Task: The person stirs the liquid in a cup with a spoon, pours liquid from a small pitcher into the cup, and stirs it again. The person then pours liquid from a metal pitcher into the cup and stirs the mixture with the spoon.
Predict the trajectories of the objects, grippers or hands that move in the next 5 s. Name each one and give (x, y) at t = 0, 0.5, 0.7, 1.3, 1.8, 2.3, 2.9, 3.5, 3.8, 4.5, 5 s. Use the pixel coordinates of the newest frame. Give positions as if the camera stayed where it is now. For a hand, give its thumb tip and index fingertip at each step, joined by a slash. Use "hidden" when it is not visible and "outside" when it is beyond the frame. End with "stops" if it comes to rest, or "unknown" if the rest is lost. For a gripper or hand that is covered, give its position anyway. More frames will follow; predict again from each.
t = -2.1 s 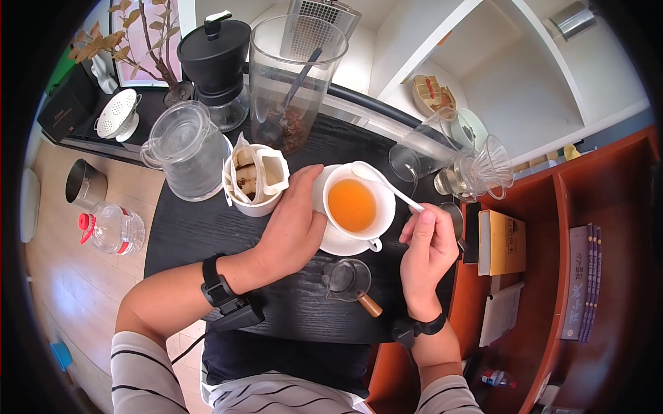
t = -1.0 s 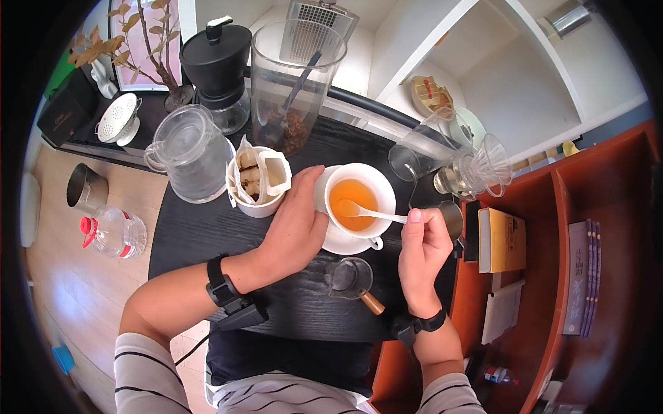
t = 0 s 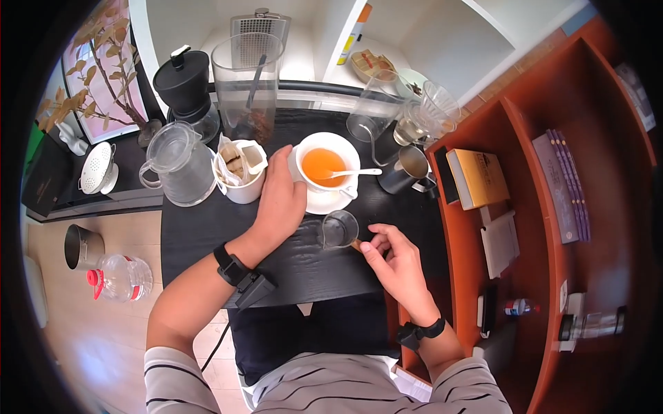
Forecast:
small glass pitcher with wooden handle: (339, 230) (363, 218) (378, 204) (376, 194) (376, 194) (376, 194) (376, 172) stops
right hand: (365, 241)/(373, 228) (381, 234)/(380, 231) (394, 221)/(392, 221) (433, 188)/(445, 177) (434, 178)/(435, 175) (403, 216)/(409, 205) (395, 194)/(400, 188) (479, 332)/(489, 331) (455, 380)/(489, 403) (470, 361)/(493, 384) (399, 175)/(403, 177)

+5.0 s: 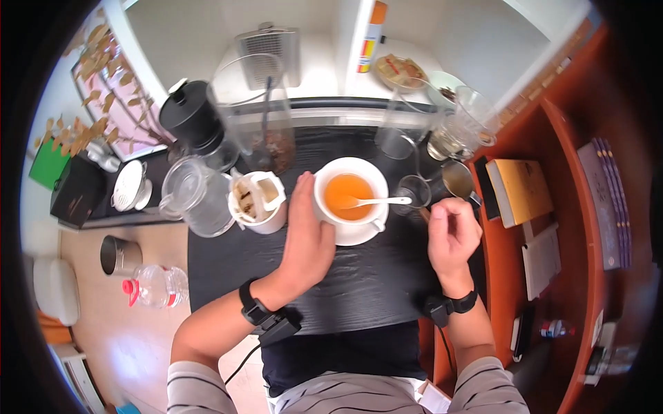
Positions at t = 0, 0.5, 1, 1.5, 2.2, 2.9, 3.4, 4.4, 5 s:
white mug with drip coffee bag: (258, 202) (258, 202) (258, 202) (258, 202) (258, 202) (235, 198) (325, 133) (319, 130) (326, 131)
left hand: (320, 222)/(310, 177) (320, 225)/(302, 171) (323, 223)/(303, 175) (316, 224)/(306, 179) (337, 220)/(316, 184) (337, 217)/(332, 196) (310, 213)/(295, 176) (305, 211)/(295, 173) (301, 199)/(295, 167)
right hand: (431, 205)/(436, 207) (414, 209)/(419, 200) (414, 207)/(420, 197) (421, 207)/(424, 199) (263, 233)/(260, 155) (235, 222)/(230, 159) (308, 155)/(327, 85) (315, 143)/(344, 95) (422, 243)/(429, 245)

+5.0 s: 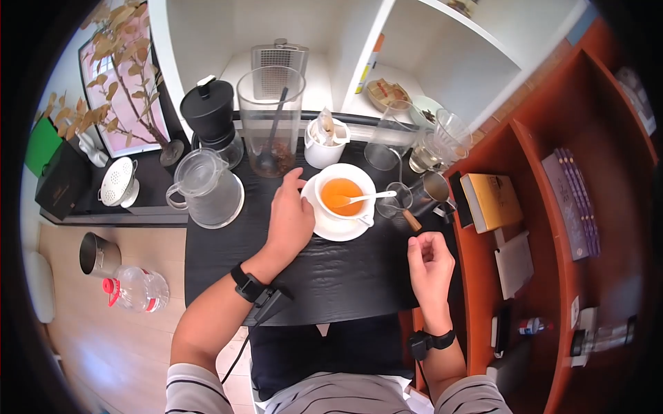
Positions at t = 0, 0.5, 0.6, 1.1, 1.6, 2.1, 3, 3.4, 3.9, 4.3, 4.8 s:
small glass pitcher with wooden handle: (395, 200) (392, 197) (384, 190) (370, 177) stops
left hand: (303, 200)/(299, 171) (294, 199)/(295, 172) (294, 199)/(295, 172) (299, 186)/(304, 180) (298, 186)/(302, 182) (299, 186)/(303, 183) (303, 190)/(303, 180) (300, 185)/(303, 180) (300, 185)/(303, 182) (300, 190)/(303, 181) (301, 194)/(302, 182)
right hand: (410, 238)/(416, 240) (405, 222)/(410, 216) (399, 215)/(404, 209) (380, 197)/(386, 190) (380, 200)/(384, 192) (380, 201)/(385, 192) (380, 201)/(386, 194) (379, 202)/(384, 194) (382, 202)/(385, 193) (382, 203)/(386, 193) (388, 203)/(391, 192)

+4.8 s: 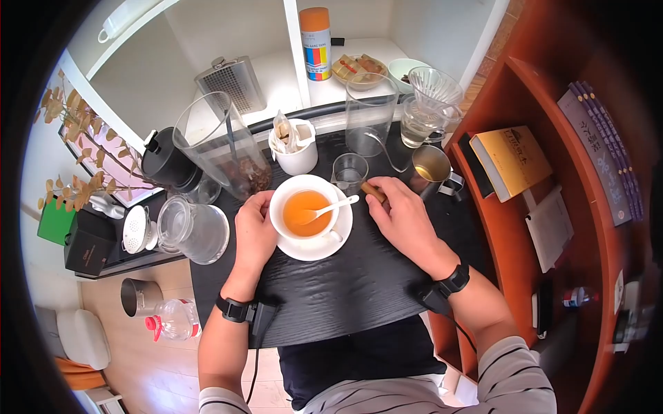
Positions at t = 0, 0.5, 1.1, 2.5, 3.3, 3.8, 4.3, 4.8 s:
metal gooseneck pitcher: (427, 170) (427, 170) (427, 170) (427, 170) (427, 170) (427, 170) (420, 176) (415, 178)
left hand: (280, 208)/(279, 195) (274, 204)/(280, 197) (275, 203)/(280, 197) (271, 203)/(276, 193) (267, 204)/(271, 195) stops
right hand: (371, 197)/(373, 184) (371, 192)/(372, 180) (374, 188)/(372, 179) (364, 199)/(367, 187) (343, 190)/(347, 178) (349, 197)/(350, 185) (462, 174)/(465, 171) (453, 174)/(449, 193)

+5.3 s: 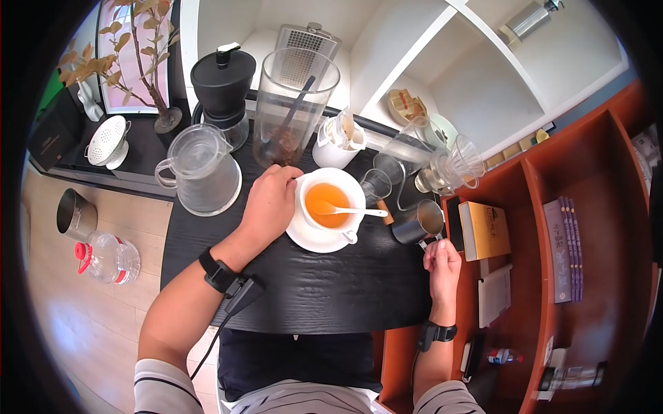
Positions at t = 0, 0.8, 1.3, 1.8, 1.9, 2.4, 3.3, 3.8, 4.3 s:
metal gooseneck pitcher: (418, 223) (436, 234) (445, 224) (452, 216) (460, 213) (468, 213) (462, 202) (451, 210) hidden
right hand: (442, 238)/(431, 254) (468, 240)/(461, 261) (474, 224)/(473, 243) (484, 214)/(481, 231) (491, 211)/(486, 228) (501, 210)/(495, 227) (495, 198)/(493, 216) (484, 203)/(484, 220) unknown

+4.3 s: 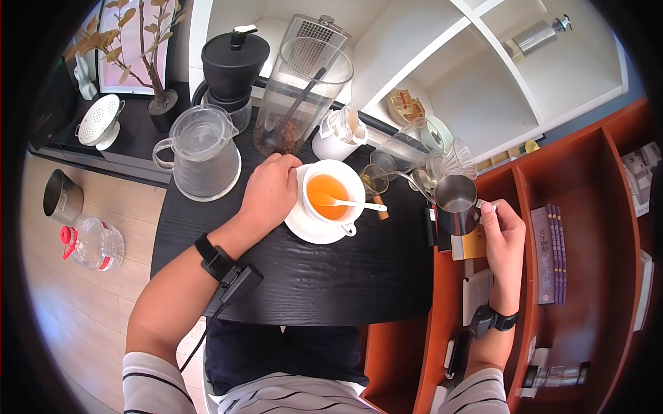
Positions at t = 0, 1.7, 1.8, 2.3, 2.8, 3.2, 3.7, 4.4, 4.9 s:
small glass pitcher with wooden handle: (374, 181) (374, 181) (374, 181) (374, 182) (376, 180) (385, 165) (373, 181) stops

